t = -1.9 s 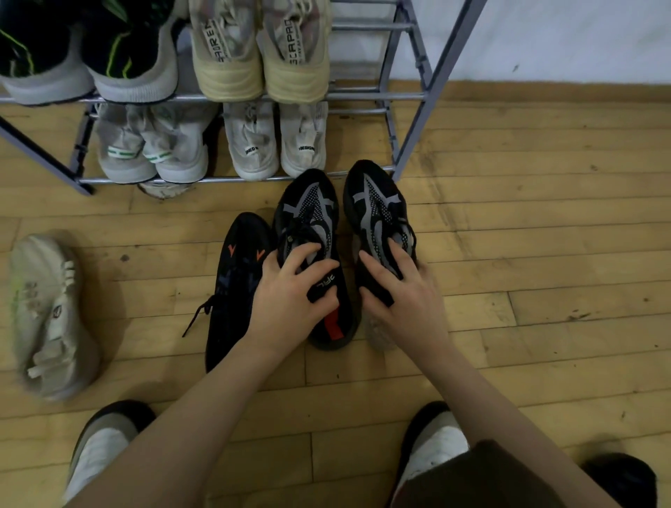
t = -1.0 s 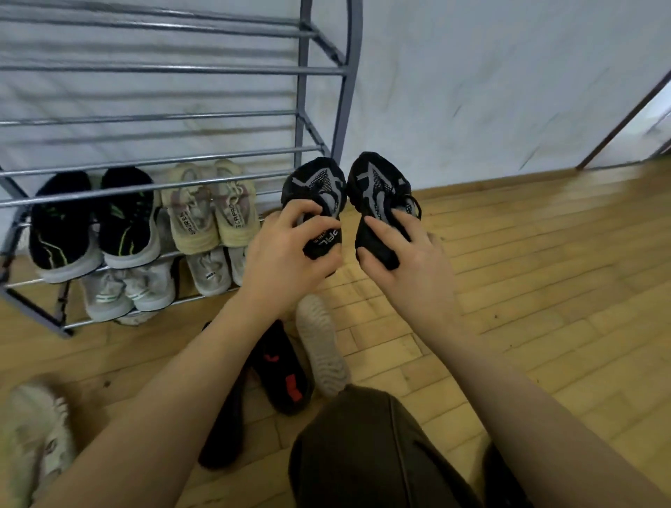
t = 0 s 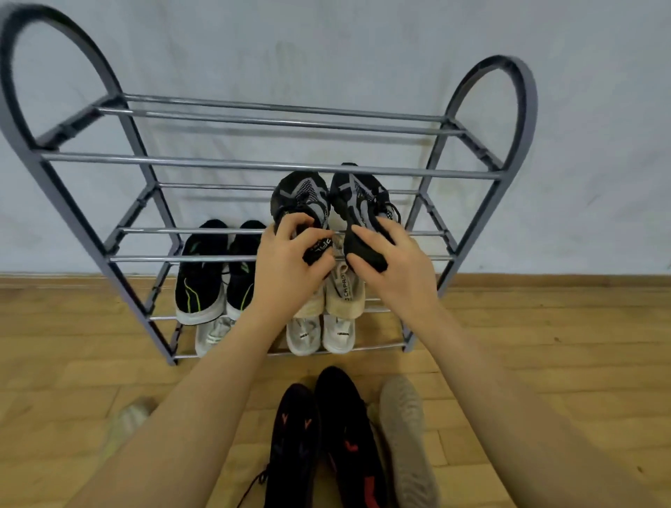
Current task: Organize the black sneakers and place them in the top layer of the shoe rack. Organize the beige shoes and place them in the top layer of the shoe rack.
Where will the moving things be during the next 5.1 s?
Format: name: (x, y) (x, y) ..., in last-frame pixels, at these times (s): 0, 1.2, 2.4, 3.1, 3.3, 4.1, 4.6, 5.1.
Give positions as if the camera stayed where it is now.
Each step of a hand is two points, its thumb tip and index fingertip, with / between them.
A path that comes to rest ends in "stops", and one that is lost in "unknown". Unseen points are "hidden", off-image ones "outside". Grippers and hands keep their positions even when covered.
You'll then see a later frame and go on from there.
beige knit shoe with lime stripe: (407, 445) (407, 445) (405, 446) (394, 427) (386, 423) (331, 400) (219, 419) (207, 423)
beige knit shoe with lime stripe: (128, 427) (128, 427) (128, 427) (128, 427) (128, 427) (128, 427) (128, 427) (129, 464)
left hand: (330, 246)/(328, 234) (321, 246)/(320, 219) (398, 408)/(392, 381) (384, 383)/(382, 362) (373, 384)/(368, 362) (315, 388)/(301, 362) (187, 418)/(176, 395) (166, 469)/(143, 453)
right hand: (352, 253)/(354, 226) (341, 239)/(340, 218) (410, 427)/(425, 403) (395, 420)/(394, 394) (383, 421)/(390, 391) (328, 426)/(328, 402) (209, 447)/(210, 425) (196, 469)/(198, 426)

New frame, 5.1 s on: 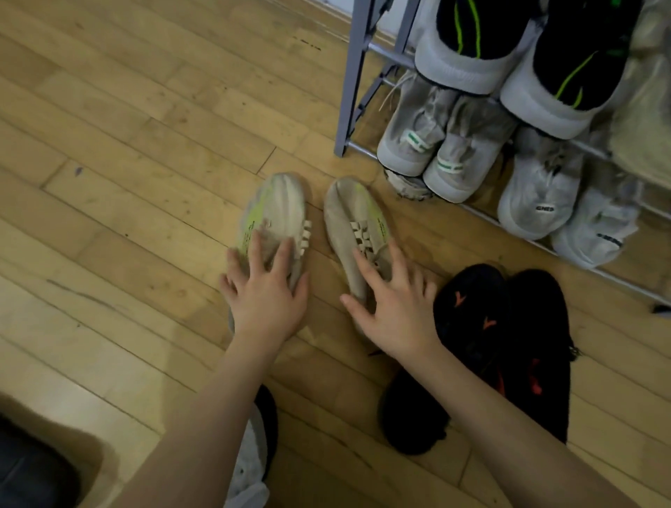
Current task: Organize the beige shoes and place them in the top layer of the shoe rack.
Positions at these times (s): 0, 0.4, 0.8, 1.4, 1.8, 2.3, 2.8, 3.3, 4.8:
beige knit shoe with lime stripe: (360, 246) (362, 246) (368, 238) (361, 212) (351, 19) hidden hidden hidden hidden
beige knit shoe with lime stripe: (273, 241) (287, 235) (300, 235) (277, 208) (179, 58) hidden hidden hidden outside
left hand: (308, 271)/(287, 237) (310, 274)/(290, 238) (328, 316)/(323, 266) (309, 270)/(303, 244) (252, 160)/(233, 105) unknown
right hand: (343, 293)/(357, 246) (355, 307)/(350, 273) (353, 301)/(350, 266) (358, 276)/(352, 250) (343, 155)/(329, 115) unknown

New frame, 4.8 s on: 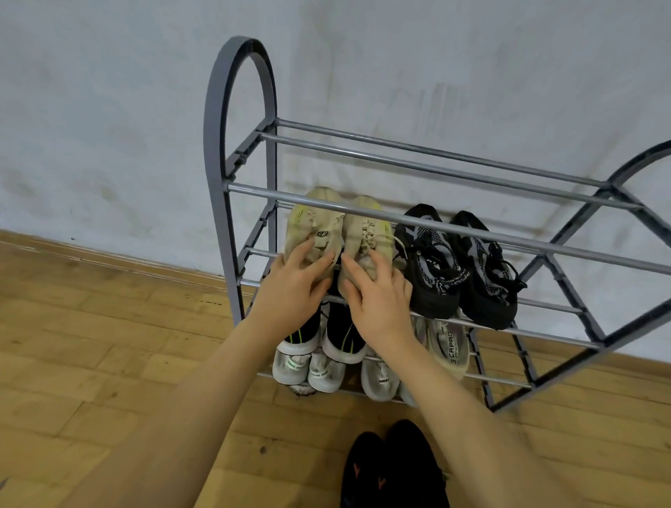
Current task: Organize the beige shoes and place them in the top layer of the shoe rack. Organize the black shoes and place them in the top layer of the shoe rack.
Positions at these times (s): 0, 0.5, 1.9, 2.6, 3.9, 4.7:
black shoe with red heel tab: (414, 469) (414, 469) outside outside hidden outside
left hand: (332, 278)/(334, 256) (336, 284)/(332, 260) (415, 465)/(398, 427) (462, 489)/(452, 454) outside outside
right hand: (345, 279)/(345, 259) (367, 291)/(366, 264) (438, 489)/(435, 452) outside/(487, 489) outside outside

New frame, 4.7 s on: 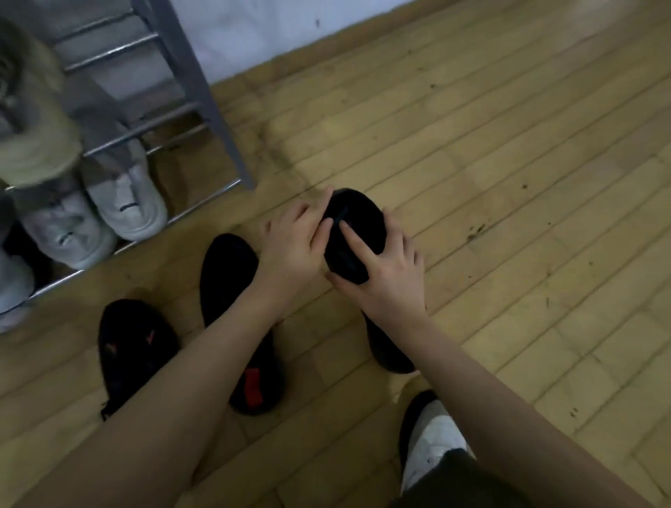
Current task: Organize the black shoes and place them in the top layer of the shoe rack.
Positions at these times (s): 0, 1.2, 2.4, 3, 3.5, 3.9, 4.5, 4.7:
black shoe with red heel tab: (236, 309) (227, 320) hidden hidden hidden hidden hidden hidden
black shoe with red heel tab: (369, 274) (289, 296) hidden hidden hidden hidden hidden hidden
left hand: (329, 217)/(327, 184) (289, 367)/(258, 319) outside unknown
right hand: (329, 274)/(345, 221) (301, 367)/(292, 320) outside unknown

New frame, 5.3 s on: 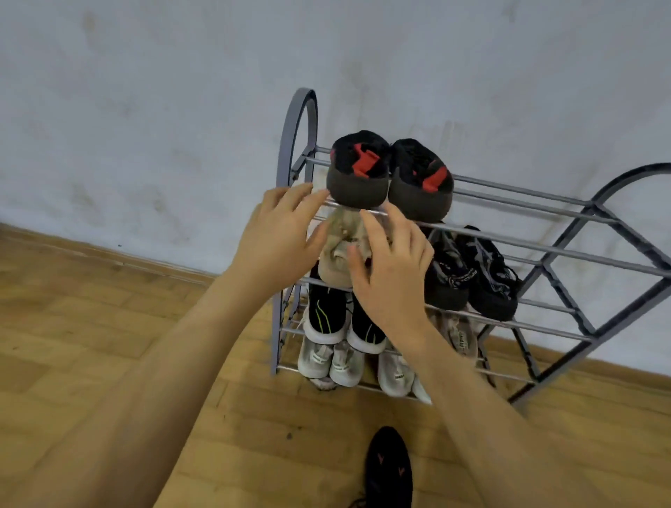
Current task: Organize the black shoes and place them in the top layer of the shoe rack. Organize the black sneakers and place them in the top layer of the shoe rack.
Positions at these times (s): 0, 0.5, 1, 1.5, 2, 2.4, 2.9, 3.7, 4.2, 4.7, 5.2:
black sneaker with orange marks: (388, 473) (388, 473) (388, 473) (388, 473) (388, 473) (388, 473) (388, 473) (388, 473) (388, 473) outside (382, 501)
black sneaker with orange marks: hidden hidden outside outside outside (142, 504) (207, 471) (165, 494) (293, 450) (344, 467) (337, 460)
left hand: (327, 220)/(322, 192) (172, 341)/(168, 324) outside outside outside (148, 479)/(112, 458) (204, 429)/(190, 412) (154, 490)/(137, 470) (279, 444)/(274, 417) (341, 482)/(332, 443) outside/(337, 489)
right hand: (353, 243)/(364, 215) (212, 346)/(214, 337) outside outside outside (174, 479)/(174, 443) (220, 474)/(211, 446) (178, 502)/(188, 463) (299, 464)/(310, 436) (371, 490)/(382, 459) (365, 497)/(377, 460)

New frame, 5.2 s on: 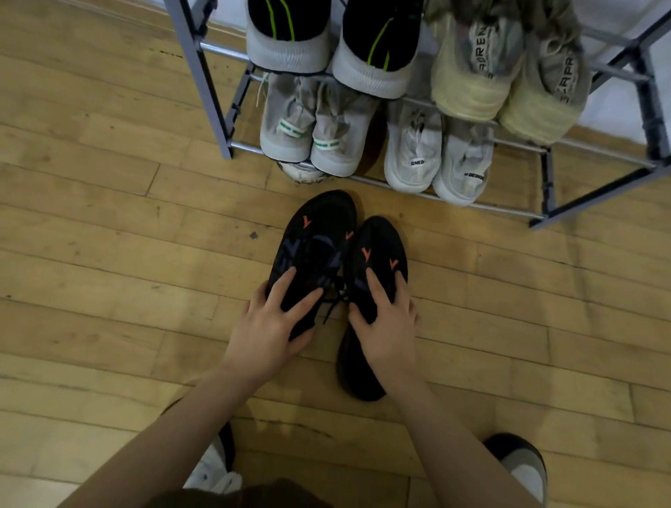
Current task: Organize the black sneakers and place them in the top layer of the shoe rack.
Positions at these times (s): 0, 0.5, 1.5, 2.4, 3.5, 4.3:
black sneaker with orange marks: (372, 306) (370, 289) (132, 136) hidden hidden hidden
black sneaker with orange marks: (311, 262) (303, 254) outside hidden hidden hidden
left hand: (309, 334)/(314, 293) (316, 340)/(324, 288) (117, 266)/(94, 200) unknown
right hand: (351, 302)/(371, 264) (342, 343)/(351, 300) (171, 267)/(158, 203) unknown

